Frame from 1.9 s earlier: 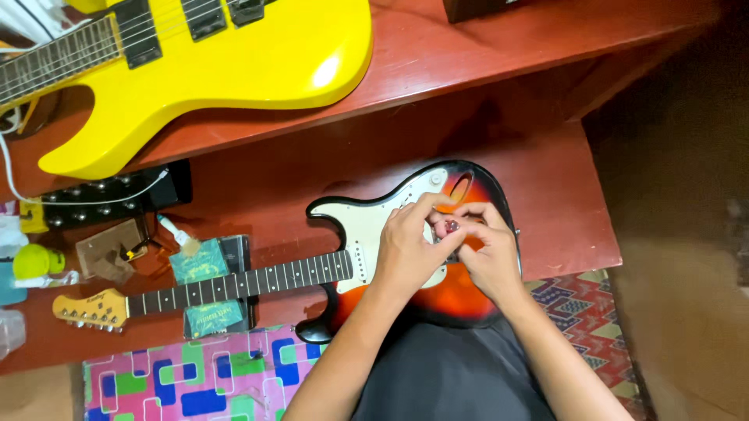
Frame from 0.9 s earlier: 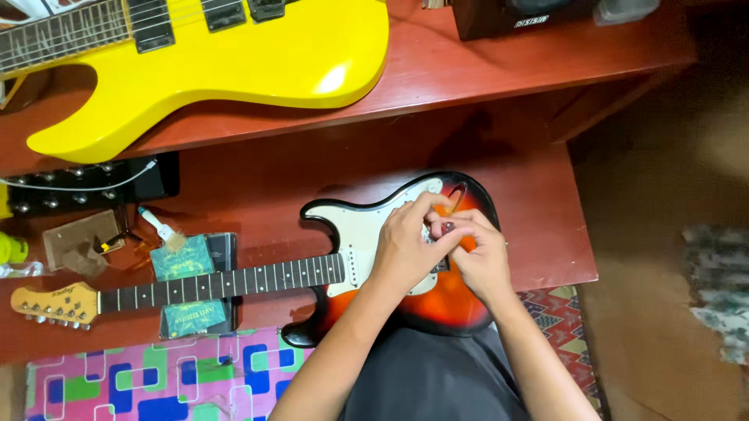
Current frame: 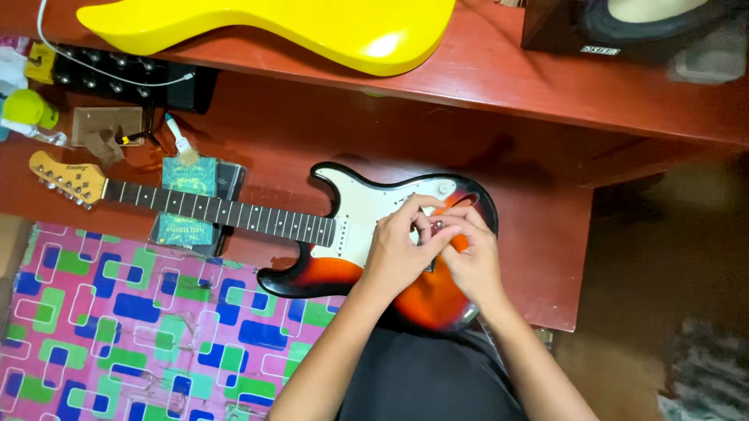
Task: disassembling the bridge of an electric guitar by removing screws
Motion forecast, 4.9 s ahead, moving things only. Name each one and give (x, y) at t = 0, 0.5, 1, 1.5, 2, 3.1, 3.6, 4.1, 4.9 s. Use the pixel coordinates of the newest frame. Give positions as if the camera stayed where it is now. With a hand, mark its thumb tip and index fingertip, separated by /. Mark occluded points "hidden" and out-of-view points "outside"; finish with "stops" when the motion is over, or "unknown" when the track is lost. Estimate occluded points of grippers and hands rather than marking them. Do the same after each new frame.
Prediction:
left hand: (450, 232)/(439, 216) (461, 231)/(452, 214) (465, 235)/(460, 216) (459, 235)/(457, 220) (452, 230)/(451, 222) (441, 250)/(444, 235) (426, 238)/(427, 224) (430, 241)/(438, 224) (445, 243)/(453, 231)
right hand: (432, 233)/(432, 220) (449, 235)/(445, 222) (451, 237)/(442, 221) (445, 235)/(446, 224) (436, 237)/(439, 221) (433, 248)/(438, 229) (426, 238)/(428, 224) (428, 238)/(430, 229) (442, 250)/(444, 233)

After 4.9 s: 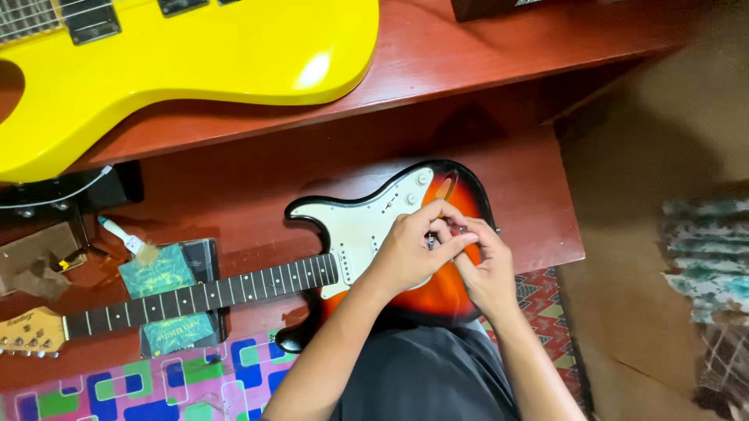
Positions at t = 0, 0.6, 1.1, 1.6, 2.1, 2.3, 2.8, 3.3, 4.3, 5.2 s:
red-handled screwdriver: (456, 232) (441, 222) (445, 224) (458, 214) (457, 216) (458, 213) (457, 208) (446, 217) (454, 237) outside
small metal bridge screw: hidden hidden hidden hidden hidden hidden (426, 229) (421, 234) (425, 268) outside
left hand: (465, 241)/(468, 227) (450, 232)/(445, 218) (459, 234)/(447, 220) (475, 226)/(471, 203) (423, 234)/(429, 222) (423, 241)/(429, 232) (426, 238)/(426, 233) (422, 240)/(424, 234) (425, 272)/(425, 267) outside
right hand: (456, 244)/(452, 227) (442, 235)/(437, 222) (444, 231)/(439, 217) (456, 223)/(448, 211) (455, 227)/(457, 184) (459, 223)/(452, 194) (463, 212)/(455, 182) (450, 218)/(441, 192) (463, 223)/(454, 198) outside

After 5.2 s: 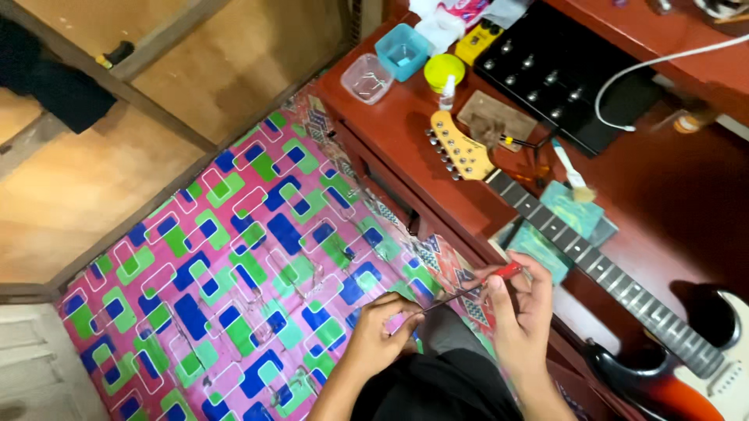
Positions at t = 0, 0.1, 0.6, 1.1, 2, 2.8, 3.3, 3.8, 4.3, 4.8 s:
red-handled screwdriver: (482, 284) (455, 256) (410, 78) (378, 112) hidden hidden hidden hidden hidden hidden
small metal bridge screw: (421, 312) (403, 291) (351, 121) hidden hidden hidden hidden hidden hidden hidden
left hand: (425, 316)/(425, 315) (407, 293)/(407, 290) (350, 119)/(356, 118) (363, 77)/(369, 69) (367, 86)/(367, 76) (366, 76)/(363, 67) (364, 74)/(365, 71) (366, 79)/(365, 75) (367, 83)/(366, 78) (363, 55)/(357, 53)
right hand: (497, 281)/(509, 260) (467, 249)/(477, 227) (420, 58)/(436, 43) (377, 84)/(385, 72) (381, 109)/(384, 123) (380, 102)/(385, 114) (380, 100)/(389, 109) (381, 105)/(388, 116) stops

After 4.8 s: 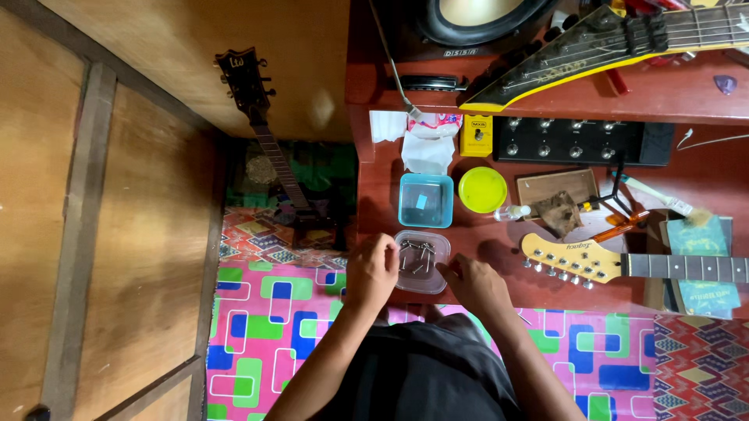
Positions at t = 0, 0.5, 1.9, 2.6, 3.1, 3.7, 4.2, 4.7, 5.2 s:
left hand: (395, 247)/(394, 254) (399, 263)/(395, 253) outside outside outside outside outside outside outside
right hand: (442, 270)/(453, 274) (443, 274)/(454, 279) outside outside outside outside outside outside outside

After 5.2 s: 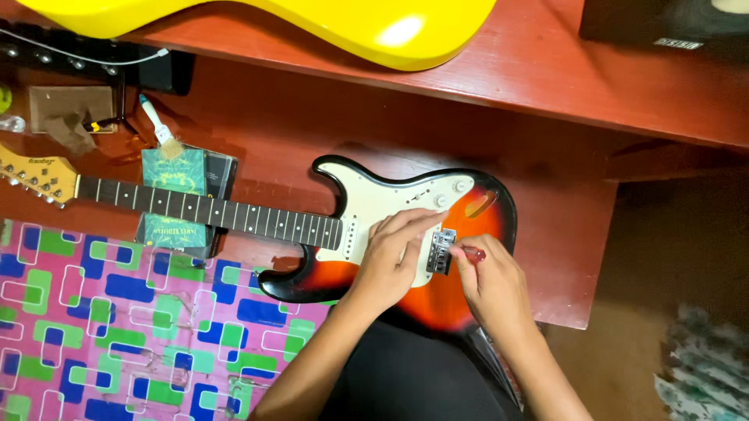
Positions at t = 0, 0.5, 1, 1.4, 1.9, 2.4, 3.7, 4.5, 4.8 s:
red-handled screwdriver: (467, 251) (473, 252) (464, 242) (457, 242) (462, 250) (485, 243) (448, 269) (457, 264) (463, 256)
left hand: (417, 233)/(441, 220) (475, 259)/(490, 252) (476, 251)/(457, 242) (471, 253)/(469, 239) (485, 260)/(490, 247) (492, 271)/(479, 254) (453, 281)/(456, 267) (459, 279)/(467, 267) (468, 278)/(477, 259)
right hand: (452, 252)/(456, 251) (465, 251)/(460, 250) (456, 253)/(451, 235) (459, 253)/(467, 221) (470, 261)/(473, 227) (469, 252)/(474, 235) (446, 272)/(450, 256) (458, 276)/(467, 251) (466, 265)/(465, 249)

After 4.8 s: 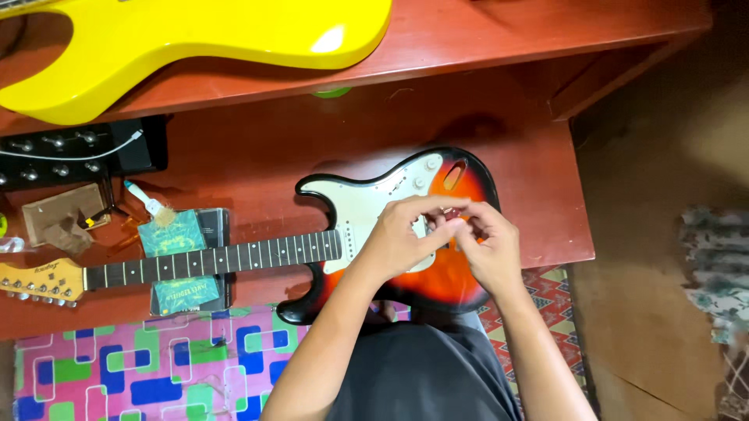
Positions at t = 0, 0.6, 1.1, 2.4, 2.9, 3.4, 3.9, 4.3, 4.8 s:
red-handled screwdriver: (452, 215) (448, 202) (451, 198) (452, 194) (455, 194) (457, 208) (452, 208) (460, 197) (454, 198)
left hand: (460, 227)/(462, 209) (461, 203)/(450, 188) (464, 198)/(459, 180) (466, 187)/(474, 176) (463, 196)/(458, 182) (467, 208)/(452, 193) (474, 202)/(473, 175) (473, 196)/(450, 188) (425, 233)/(429, 225)
right hand: (460, 227)/(453, 212) (446, 220)/(442, 202) (455, 213)/(443, 198) (456, 217)/(456, 182) (445, 220)/(451, 193) (437, 222)/(443, 206) (436, 218)/(439, 214) (445, 206)/(448, 198) (454, 205)/(450, 191)

